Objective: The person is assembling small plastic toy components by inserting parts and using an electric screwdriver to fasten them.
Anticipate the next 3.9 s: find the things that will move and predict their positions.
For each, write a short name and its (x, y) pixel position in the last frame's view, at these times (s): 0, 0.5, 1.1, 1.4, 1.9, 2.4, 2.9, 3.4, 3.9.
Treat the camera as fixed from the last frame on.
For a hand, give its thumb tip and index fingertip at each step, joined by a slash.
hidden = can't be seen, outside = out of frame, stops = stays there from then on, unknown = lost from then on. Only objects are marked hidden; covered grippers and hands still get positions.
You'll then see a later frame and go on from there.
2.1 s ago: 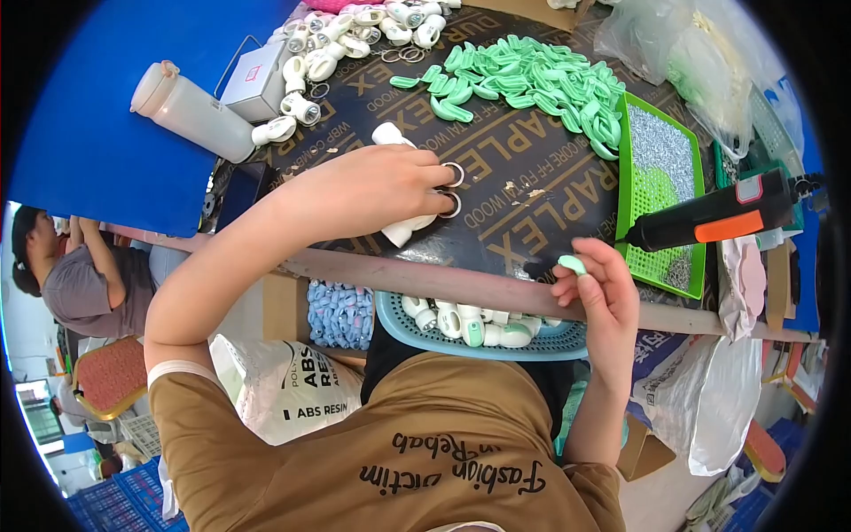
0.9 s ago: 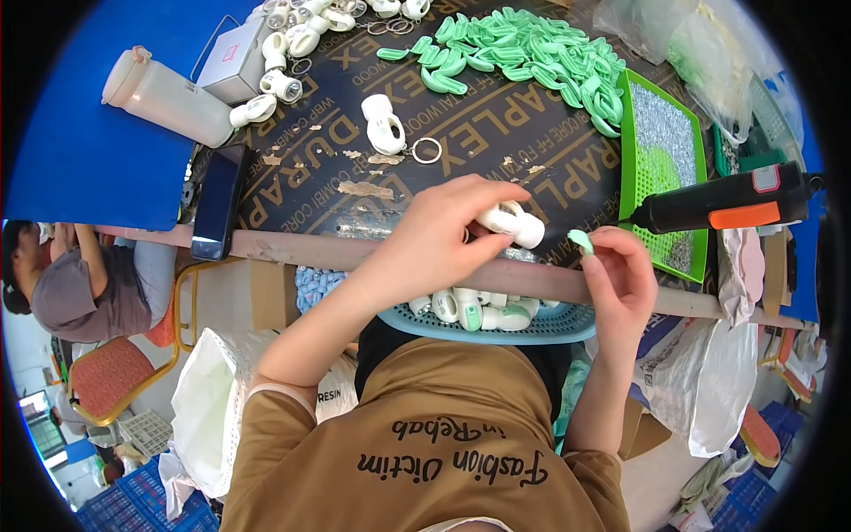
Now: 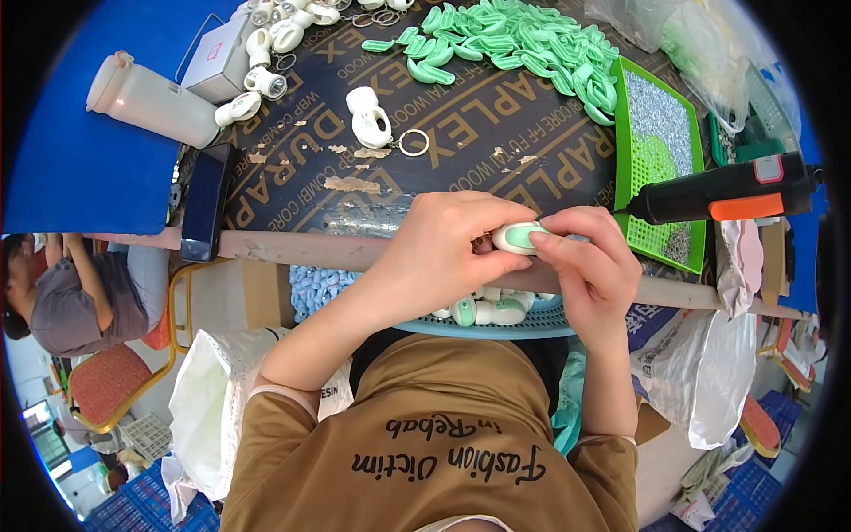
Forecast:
mint green battery cover: (521, 237) (504, 232) (515, 246) (509, 246) stops
black and orange electric screwdriver: (719, 192) (719, 192) (719, 192) (697, 100) (692, 92) (788, 234) (763, 231) (753, 231) (750, 229)
left hand: (520, 260)/(530, 216) (489, 257)/(505, 207) (506, 267)/(511, 253) (500, 270)/(502, 255) stops
right hand: (558, 254)/(541, 234) (526, 253)/(523, 214) (700, 265)/(745, 255) (720, 222)/(735, 140) (669, 124)/(691, 62) (781, 251)/(782, 176) (735, 198)/(751, 167) (736, 201)/(740, 179) (736, 193)/(738, 179)

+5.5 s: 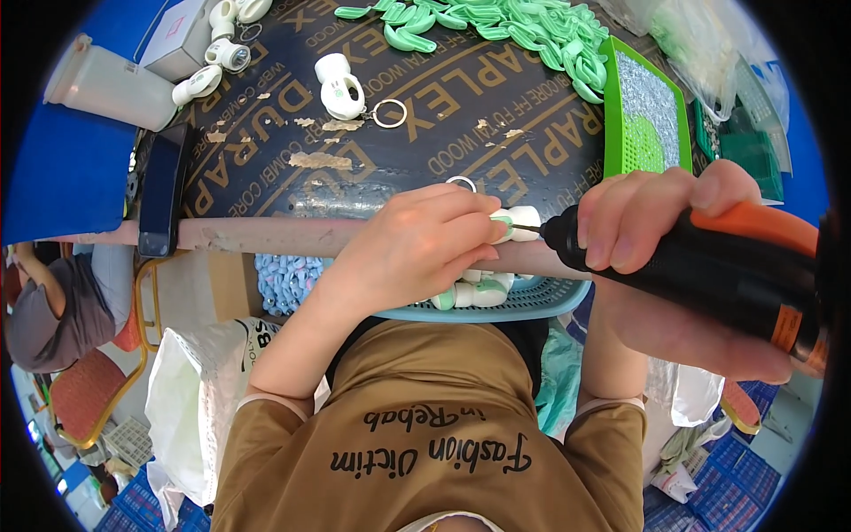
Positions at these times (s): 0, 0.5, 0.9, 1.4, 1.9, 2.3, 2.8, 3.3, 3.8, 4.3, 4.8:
white keychain flashlight: (516, 223) (513, 223) (516, 223) (510, 217) (544, 266) (559, 268) (536, 269) (532, 277) (525, 300) stops
mint green battery cover: (501, 225) (501, 223) (506, 222) (489, 217) (516, 275) (545, 281) hidden hidden hidden hidden hidden
black and orange electric screwdriver: (705, 263) (672, 263) (676, 262) (709, 146) (727, 174) stops
left hand: (489, 252)/(494, 232) (483, 251)/(496, 233) (485, 245)/(500, 231) (485, 243)/(481, 222) (534, 302)/(542, 218) (523, 278)/(550, 233) (507, 224)/(551, 275) (515, 286)/(547, 273) (504, 325)/(533, 260) (509, 331)/(526, 260) (502, 317)/(531, 271)
right hand: (742, 457)/(705, 175) (730, 473)/(688, 190) (735, 448)/(703, 190) (743, 179)/(729, 120) (570, 297)/(563, 224) (594, 290)/(576, 237) (603, 278)/(539, 218) (551, 302)/(532, 236) (527, 368)/(579, 216) (521, 349)/(578, 214) (512, 343)/(573, 215)

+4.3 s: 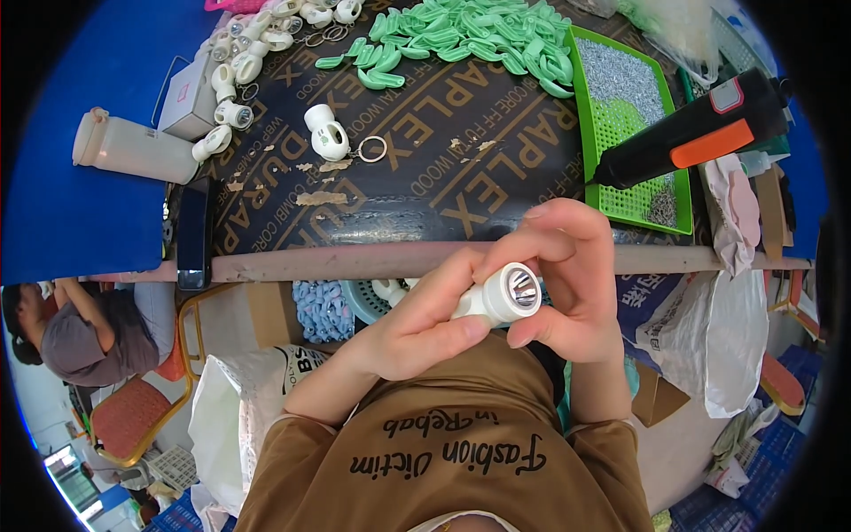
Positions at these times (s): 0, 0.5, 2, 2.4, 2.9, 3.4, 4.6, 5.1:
white keychain flashlight: (497, 295) (496, 295) (493, 297) (493, 296) (494, 300) (540, 317) hidden hidden
left hand: (483, 327)/(509, 262) (479, 316)/(512, 272) (475, 321)/(505, 260) (480, 319)/(509, 272) (478, 322)/(505, 278) (519, 329)/(539, 303) (469, 300)/(476, 266) (458, 275)/(453, 261)

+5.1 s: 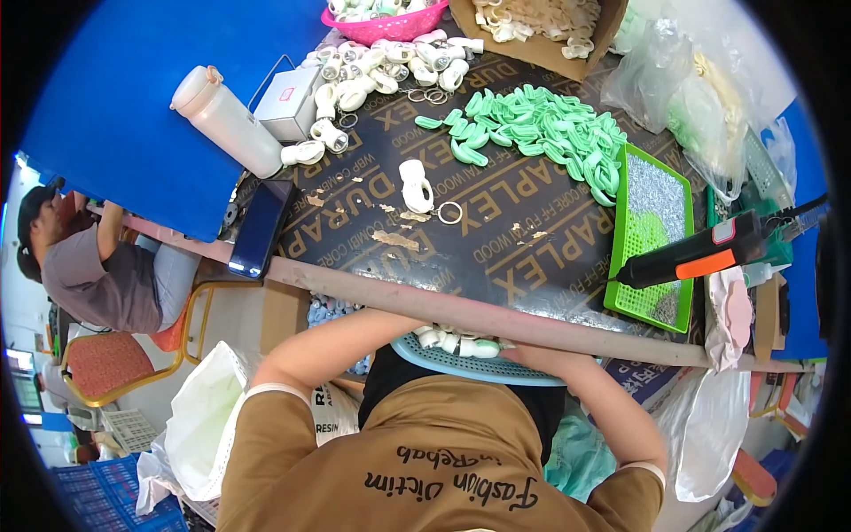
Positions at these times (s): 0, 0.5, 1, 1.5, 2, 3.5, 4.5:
white keychain flashlight: (416, 186) (416, 186) (424, 195) (517, 296) (518, 301) stops
mint green battery cover: hidden hidden hidden hidden hidden (566, 264) (571, 320)
left hand: (483, 336)/(480, 323) (449, 343)/(468, 330) (413, 209)/(437, 181) (519, 300)/(512, 254) (504, 326)/(525, 279) (504, 320)/(517, 286) (509, 319)/(517, 286)
right hand: (503, 352)/(499, 331) (541, 330)/(540, 316) (525, 383)/(513, 370) (511, 318)/(541, 290) (523, 324)/(536, 289) (576, 263)/(577, 256) (575, 333)/(579, 320)

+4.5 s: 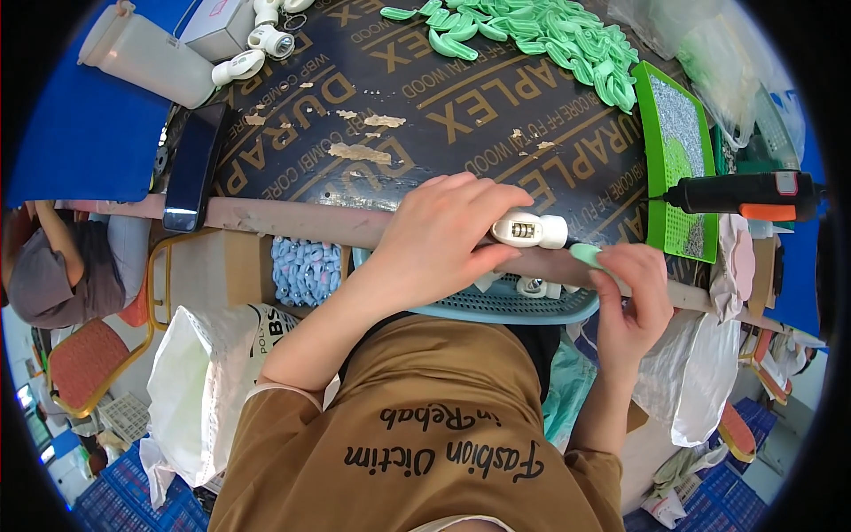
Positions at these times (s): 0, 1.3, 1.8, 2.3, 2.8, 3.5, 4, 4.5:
mint green battery cover: (588, 254) (516, 233) (524, 231) (527, 232) (522, 231) (521, 231) (521, 231) (530, 231)
black and orange electric screwdriver: (741, 196) (741, 187) (759, 235) (762, 260) (769, 256) (762, 246) (764, 242) (735, 268)
left hand: (512, 250)/(522, 209) (513, 252)/(524, 215) (502, 250)/(515, 230) (507, 254)/(523, 234) stops
right hand: (591, 269)/(599, 255) (765, 211)/(765, 152) (746, 249)/(773, 181) (765, 239)/(776, 212) (778, 283)/(768, 198) (784, 282)/(747, 195) (796, 293)/(760, 201) (783, 424)/(764, 200)

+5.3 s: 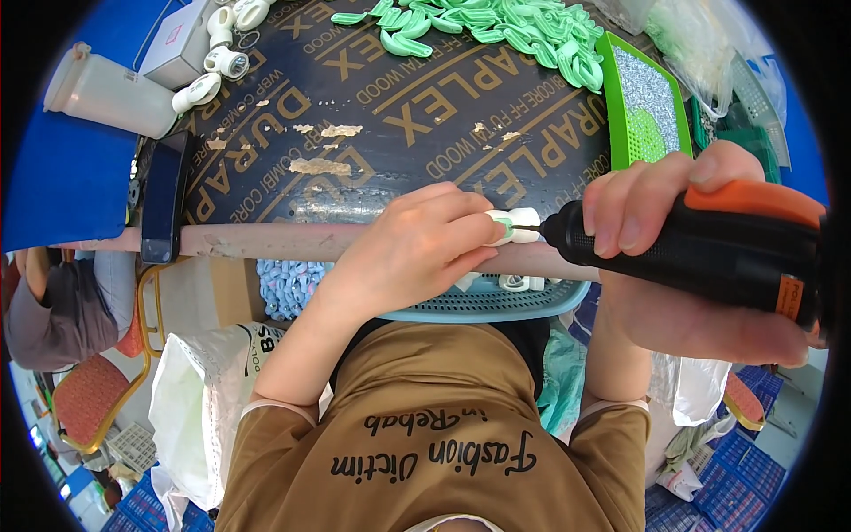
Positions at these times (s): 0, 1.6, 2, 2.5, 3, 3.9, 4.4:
white keychain flashlight: hidden (509, 226) (536, 273) (550, 285) (543, 257) (523, 258) (523, 261)
mint green battery cover: hidden (500, 227) (516, 280) (525, 290) (522, 260) hidden hidden
black and orange electric screwdriver: (698, 246) (721, 209) (731, 182) stops
right hand: (773, 409)/(729, 166) (783, 318)/(751, 148) (630, 317)/(616, 207) (582, 315)/(569, 243) (605, 261)/(556, 219) (569, 254)/(524, 233) (582, 248)/(517, 211)

